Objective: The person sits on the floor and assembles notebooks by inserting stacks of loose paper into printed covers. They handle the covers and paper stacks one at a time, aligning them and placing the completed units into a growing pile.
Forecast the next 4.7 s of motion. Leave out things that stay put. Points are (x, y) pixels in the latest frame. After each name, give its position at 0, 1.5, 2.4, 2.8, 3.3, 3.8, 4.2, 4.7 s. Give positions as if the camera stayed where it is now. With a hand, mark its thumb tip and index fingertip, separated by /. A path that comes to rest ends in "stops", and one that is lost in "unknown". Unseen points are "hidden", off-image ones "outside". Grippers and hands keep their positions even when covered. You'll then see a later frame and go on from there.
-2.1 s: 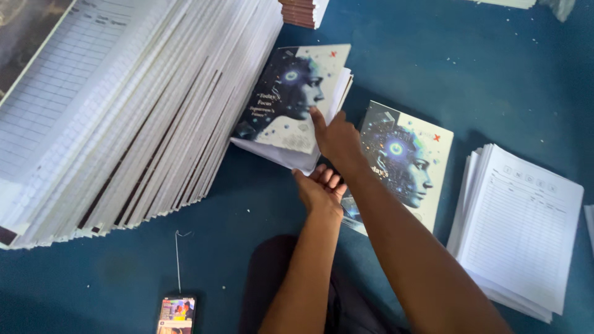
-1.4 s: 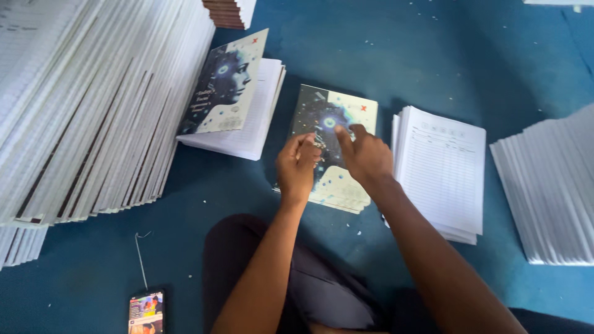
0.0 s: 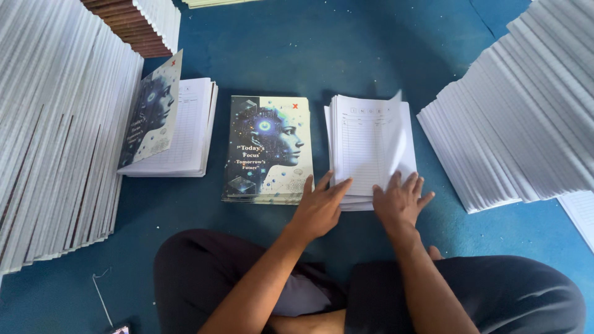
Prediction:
folded white index sheet: (373, 144) (341, 148) (356, 148) (374, 156) stops
left hand: (335, 204)/(347, 177) (282, 161)/(263, 140) (290, 146)/(286, 136) (311, 142)/(310, 127) (356, 130)/(360, 111) (418, 125)/(421, 104) (584, 51)/(561, 59) outside/(588, 29)
right hand: (377, 187)/(402, 173) (365, 191)/(381, 169) (434, 143)/(443, 127) outside outside outside outside (593, 106)/outside

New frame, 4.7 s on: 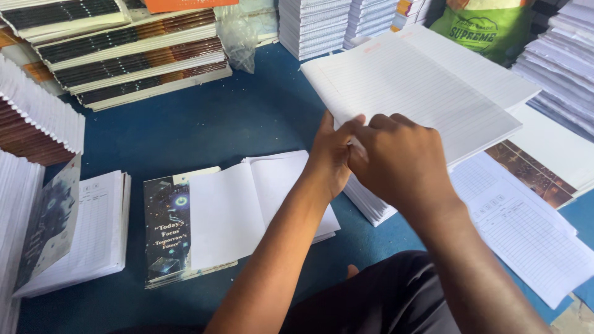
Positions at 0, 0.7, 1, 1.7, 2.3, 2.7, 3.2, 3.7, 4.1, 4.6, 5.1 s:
folded white index sheet: (260, 206) (260, 206) (260, 206) (239, 209) (229, 209) (228, 203) (259, 204) (272, 205) (265, 212) stops
bundle of lined paper: (408, 102) (313, 150) (290, 178) (296, 188) (289, 193) (288, 193) (298, 194) (278, 198) (270, 204) stops
left hand: (363, 114)/(355, 96) (270, 170)/(269, 138) (250, 192)/(246, 163) (212, 241)/(174, 228) (192, 233)/(187, 215) (209, 220)/(213, 206) (249, 211)/(241, 197) (232, 212)/(234, 203) (224, 214)/(231, 202) (226, 217)/(231, 208) (226, 216)/(222, 202)
right hand: (359, 143)/(363, 140) (339, 161)/(358, 140) (313, 178)/(314, 166) (312, 189)/(317, 177) (305, 194)/(312, 181) (301, 192)/(308, 183) (297, 195)/(303, 187) (293, 193)/(297, 183) (289, 198)/(289, 192) (290, 208)/(288, 194) (289, 202)/(288, 193)

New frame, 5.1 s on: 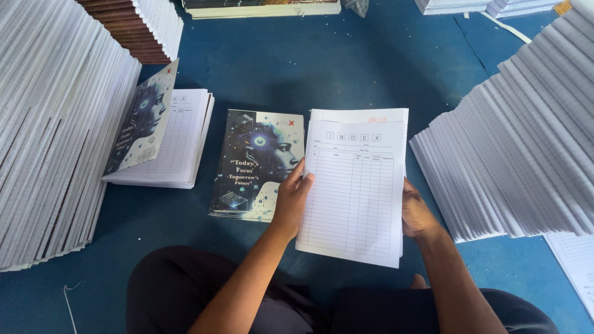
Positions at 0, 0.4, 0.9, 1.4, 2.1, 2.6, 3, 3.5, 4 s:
folded white index sheet: (354, 190) (352, 190) (351, 185) (350, 184) (349, 185) (350, 185) (347, 187) (341, 184) (339, 184)
left hand: (314, 176)/(310, 159) (312, 175)/(304, 159) (309, 173)/(302, 157) (309, 172)/(299, 154) (310, 172)/(319, 173) (315, 176)/(323, 176) (316, 179)/(323, 175) (309, 174)/(322, 170) (308, 175)/(315, 171)
right hand: (383, 183)/(381, 172) (381, 182)/(379, 171) (379, 189)/(379, 172) (378, 189)/(376, 173) (377, 191)/(377, 174) (377, 185)/(377, 179) (384, 182)/(370, 181) stops

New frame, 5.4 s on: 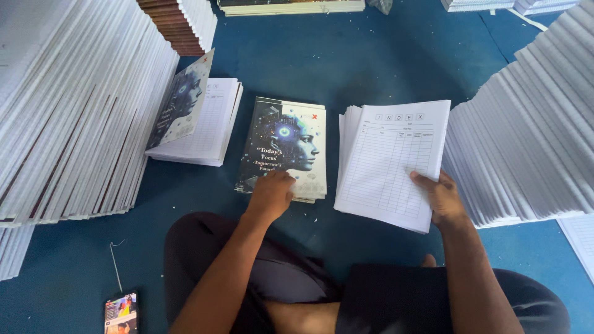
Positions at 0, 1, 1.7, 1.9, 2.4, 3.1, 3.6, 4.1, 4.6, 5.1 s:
folded white index sheet: (394, 163) (341, 158) (341, 98) (347, 91) hidden hidden hidden hidden hidden hidden
printed face notebook cover: (286, 147) (279, 128) (300, 147) (305, 151) (329, 172) (334, 170) (334, 165) stops
left hand: (291, 193)/(294, 182) (274, 170)/(274, 166) (291, 179)/(286, 178) (253, 156)/(243, 140) (282, 162)/(275, 140) (284, 161)/(279, 142) (283, 158)/(278, 139) (283, 157)/(278, 138) (282, 162)/(279, 137) (286, 165)/(279, 136)
right hand: (412, 175)/(417, 168) (355, 166)/(360, 159) (336, 150)/(331, 143) (342, 154)/(340, 147) (362, 167)/(361, 161) (368, 174)/(366, 170) (370, 181)/(367, 173) (364, 182)/(360, 174) (365, 183)/(362, 176) (369, 179)/(365, 172)

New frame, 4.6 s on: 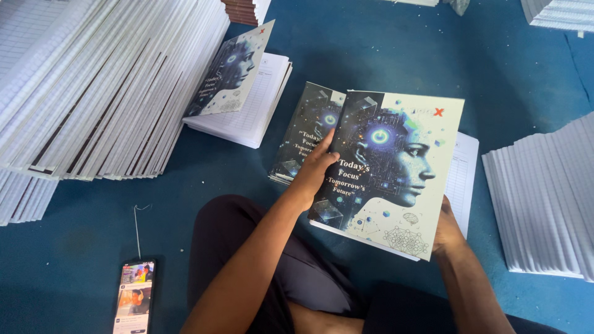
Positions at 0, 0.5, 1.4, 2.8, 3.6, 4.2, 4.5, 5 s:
printed face notebook cover: (389, 171) (388, 168) (367, 158) (229, 70) (230, 75) (228, 79) (228, 80) (227, 75)
left hand: (336, 156)/(336, 130) (341, 161)/(336, 128) (322, 151)/(318, 119) (228, 146)/(225, 124) (218, 138)/(221, 126) (207, 129)/(205, 115) (214, 137)/(210, 111) (222, 129)/(211, 108)
right hand: (414, 195)/(410, 186) (418, 191)/(414, 183) (400, 174)/(396, 160) (249, 77)/(250, 71) (246, 84)/(256, 84) (247, 93)/(268, 71) (244, 91)/(255, 76) (263, 79)/(282, 63)

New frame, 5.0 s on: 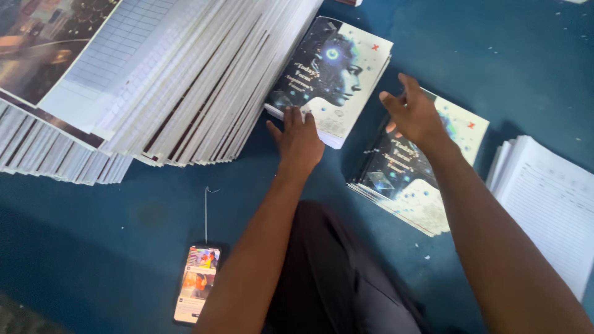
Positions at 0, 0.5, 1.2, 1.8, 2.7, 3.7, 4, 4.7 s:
folded white index sheet: (552, 213) (552, 213) (552, 213) (552, 213) (517, 209) (516, 211) (514, 208) (506, 211)
left hand: (315, 138)/(306, 113) (373, 163)/(375, 127) (443, 233)/(453, 216) (463, 239)/(464, 243) (478, 225)/(458, 206) (454, 219)/(452, 199) (452, 234)/(451, 211) (450, 236)/(434, 229)
right hand: (382, 96)/(402, 77) (467, 164)/(481, 145) (538, 267)/(565, 264) (518, 272)/(578, 300) (508, 260)/(526, 237) (506, 265)/(504, 247) (508, 267)/(505, 253) (508, 264)/(527, 245)

